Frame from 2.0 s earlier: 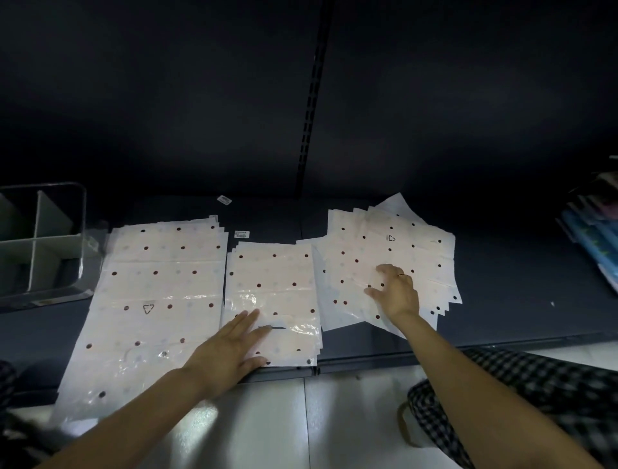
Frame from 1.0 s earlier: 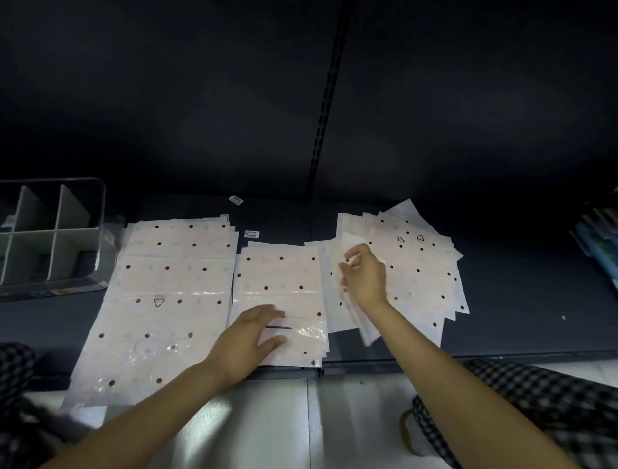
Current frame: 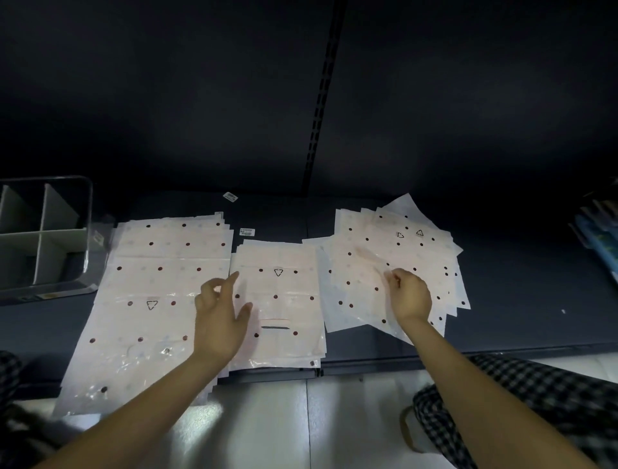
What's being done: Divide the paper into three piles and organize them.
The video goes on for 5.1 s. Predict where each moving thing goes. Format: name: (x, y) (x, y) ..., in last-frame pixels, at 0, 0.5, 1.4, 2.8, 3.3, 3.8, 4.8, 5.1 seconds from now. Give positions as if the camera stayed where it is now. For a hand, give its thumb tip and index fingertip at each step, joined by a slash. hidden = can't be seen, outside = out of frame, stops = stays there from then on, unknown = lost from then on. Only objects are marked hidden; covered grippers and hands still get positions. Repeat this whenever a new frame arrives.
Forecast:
small pink polka-dot bag: (391, 278) (278, 291) (276, 292) hidden hidden hidden hidden hidden
large pink polka-dot bag: hidden (394, 283) (219, 360) (154, 315) hidden hidden hidden hidden
large pink polka-dot bag: hidden hidden hidden (317, 305) (152, 320) (149, 308) stops
small pink polka-dot bag: hidden hidden hidden (393, 265) (393, 265) (348, 291) (293, 308) (276, 304)
left hand: (247, 301)/(233, 271) (265, 296)/(260, 269) (243, 317)/(251, 319) (304, 311)/(298, 296) (139, 272)/(142, 239) (240, 303)/(246, 271) (273, 317)/(275, 312) (244, 311)/(243, 302)
right hand: (392, 271)/(391, 284) (267, 267)/(260, 275) (259, 314)/(254, 276) (317, 246)/(309, 256) (373, 292)/(388, 278) (352, 261)/(349, 272) (375, 284)/(378, 288) (386, 273)/(379, 282)

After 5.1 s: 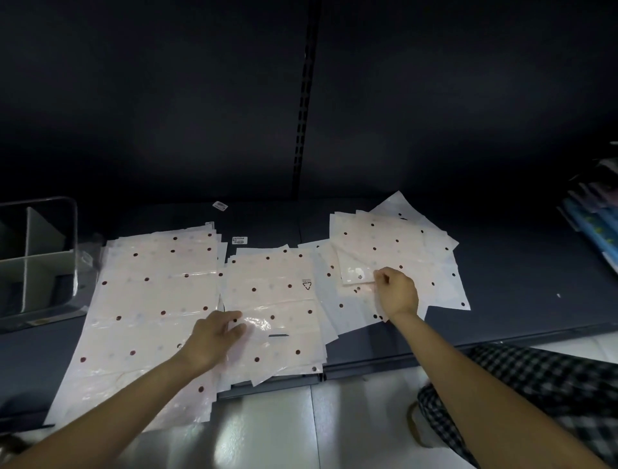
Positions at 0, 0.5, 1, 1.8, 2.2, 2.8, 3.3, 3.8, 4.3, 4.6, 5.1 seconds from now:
large pink polka-dot bag: (396, 261) (274, 327) (161, 328) (145, 318) (145, 318) (145, 318) hidden hidden hidden hidden hidden
small pink polka-dot bag: hidden (378, 268) (378, 266) (272, 304) (273, 311) (273, 311) (273, 311) (273, 311) hidden hidden hidden
large pink polka-dot bag: hidden hidden hidden (386, 262) (387, 263) (301, 313) (159, 330) (145, 323) stops
small pink polka-dot bag: hidden hidden hidden hidden hidden (371, 258) (372, 262) (324, 270) (270, 287) (283, 289) (275, 307)
left hand: (242, 322)/(240, 312) (268, 305)/(245, 261) (128, 306)/(110, 285) (245, 289)/(244, 270) (240, 293)/(224, 271) (282, 292)/(277, 275) (113, 285)/(98, 291) (228, 304)/(215, 256) (246, 311)/(248, 295) (251, 298)/(256, 288) (226, 292)/(223, 269)
right hand: (382, 272)/(376, 281) (258, 263)/(250, 272) (369, 289)/(375, 283) (292, 257)/(291, 268) (377, 288)/(379, 290) (286, 240)/(280, 249) (367, 294)/(372, 283) (318, 258)/(318, 264) (347, 272)/(359, 266) (375, 287)/(377, 290) (379, 286)/(383, 287)

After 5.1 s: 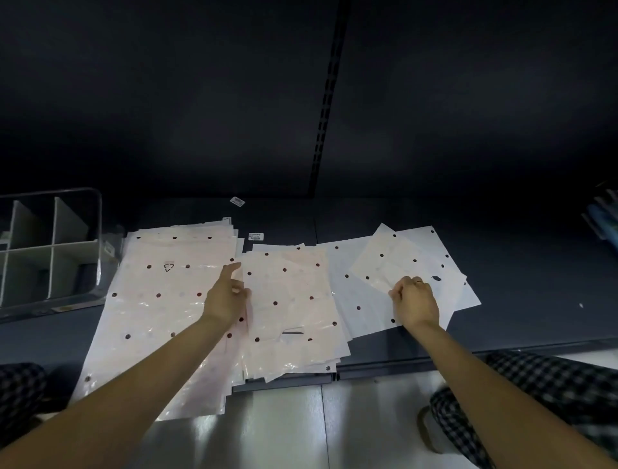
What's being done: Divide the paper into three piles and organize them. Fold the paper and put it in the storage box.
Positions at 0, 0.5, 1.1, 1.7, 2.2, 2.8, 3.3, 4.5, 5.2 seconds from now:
small pink polka-dot bag: (410, 273) (308, 291) (293, 312) (299, 302) stops
large pink polka-dot bag: (381, 285) (381, 285) (404, 279) (193, 325) (144, 347) (75, 361) (10, 361) (88, 336) (100, 345)
left hand: (243, 287)/(240, 264) (311, 313)/(296, 278) (261, 324)/(239, 288) (214, 325)/(214, 293) (140, 341)/(137, 319) (117, 375)/(120, 351) (86, 365)/(109, 372) (144, 416)/(155, 368) (132, 388)/(138, 366)
right hand: (395, 287)/(399, 289) (297, 270)/(297, 275) (372, 299)/(378, 303) (211, 253)/(199, 261) (267, 313)/(280, 291) (273, 338)/(286, 305) (195, 372)/(198, 361) (152, 371)/(161, 338) (203, 365)/(213, 326)

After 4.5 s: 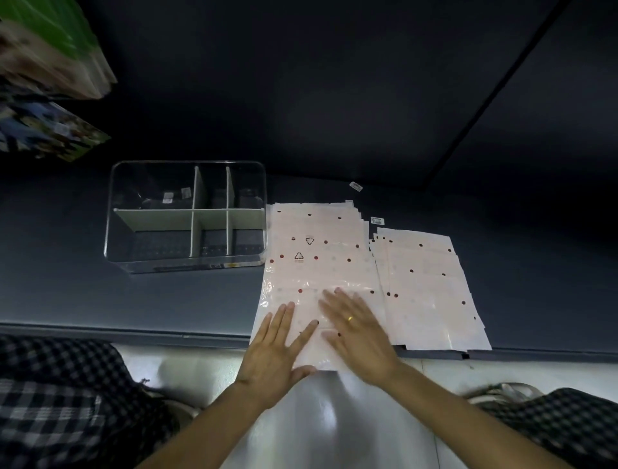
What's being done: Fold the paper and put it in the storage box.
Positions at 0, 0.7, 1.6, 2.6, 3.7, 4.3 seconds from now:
large pink polka-dot bag: (317, 288) (323, 295) (328, 300) (337, 296) (332, 297) (349, 283)
left hand: (317, 363)/(308, 326) (306, 339)/(296, 322) (285, 293)/(280, 286) (321, 326)/(320, 280) (318, 315)/(305, 274) (331, 285)/(321, 297)
right hand: (323, 327)/(321, 301) (358, 328)/(359, 297) (369, 293)/(369, 308) (370, 284)/(388, 301) (348, 314)/(358, 280) (366, 265)/(357, 263)

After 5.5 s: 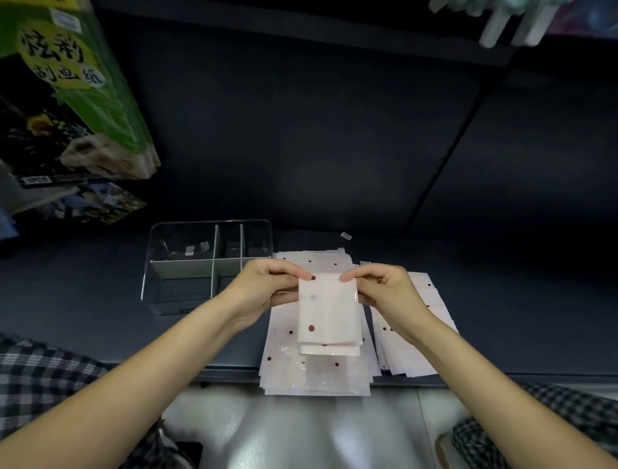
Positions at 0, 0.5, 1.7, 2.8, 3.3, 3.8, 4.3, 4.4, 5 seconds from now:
large pink polka-dot bag: (314, 366) (314, 366) (314, 366) (314, 366) (314, 366) (314, 366) (314, 366) (314, 366) (320, 327)
large pink polka-dot bag: (328, 312) (321, 308) (252, 283) (148, 257) stops
left hand: (301, 282)/(312, 280) (300, 266)/(310, 280) (235, 273)/(233, 278) (195, 301)/(191, 324) (193, 302)/(193, 322) (203, 306)/(193, 314) (292, 391)/(299, 350) (289, 385)/(298, 355) (281, 370)/(285, 365)
right hand: (348, 280)/(340, 280) (345, 281)/(333, 283) (262, 267)/(260, 271) (132, 250)/(149, 261) (114, 265)/(143, 267) (166, 252)/(170, 254) (338, 390)/(331, 348) (347, 390)/(337, 359) (357, 374)/(355, 375)

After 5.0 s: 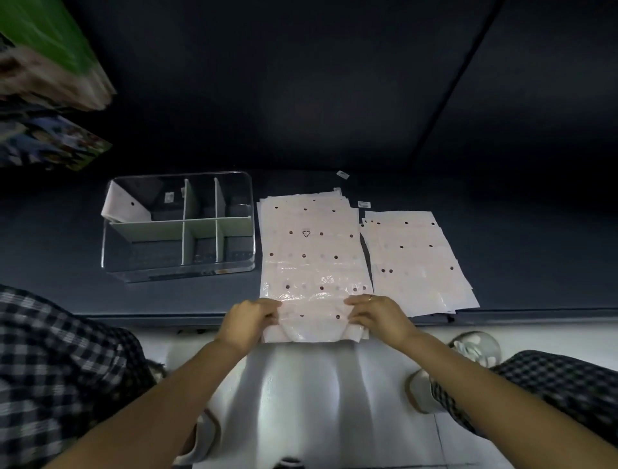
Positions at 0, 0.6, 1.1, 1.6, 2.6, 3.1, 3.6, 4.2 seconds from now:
large pink polka-dot bag: (312, 271) (316, 269) (318, 278) (318, 282) (330, 270) (329, 272) (321, 272) (331, 274)
left hand: (274, 315)/(278, 310) (259, 243)/(264, 238) (309, 314)/(310, 276) (292, 320)/(294, 279) (291, 266)/(289, 264) (330, 296)/(323, 260) (326, 303)/(316, 265) (328, 286)/(323, 267)
right hand: (354, 317)/(351, 317) (354, 259)/(355, 262) (370, 233)/(374, 239) (350, 325)/(349, 296) (365, 260)/(368, 260) (359, 259)/(379, 265) (319, 287)/(324, 256) (363, 274)/(346, 266)

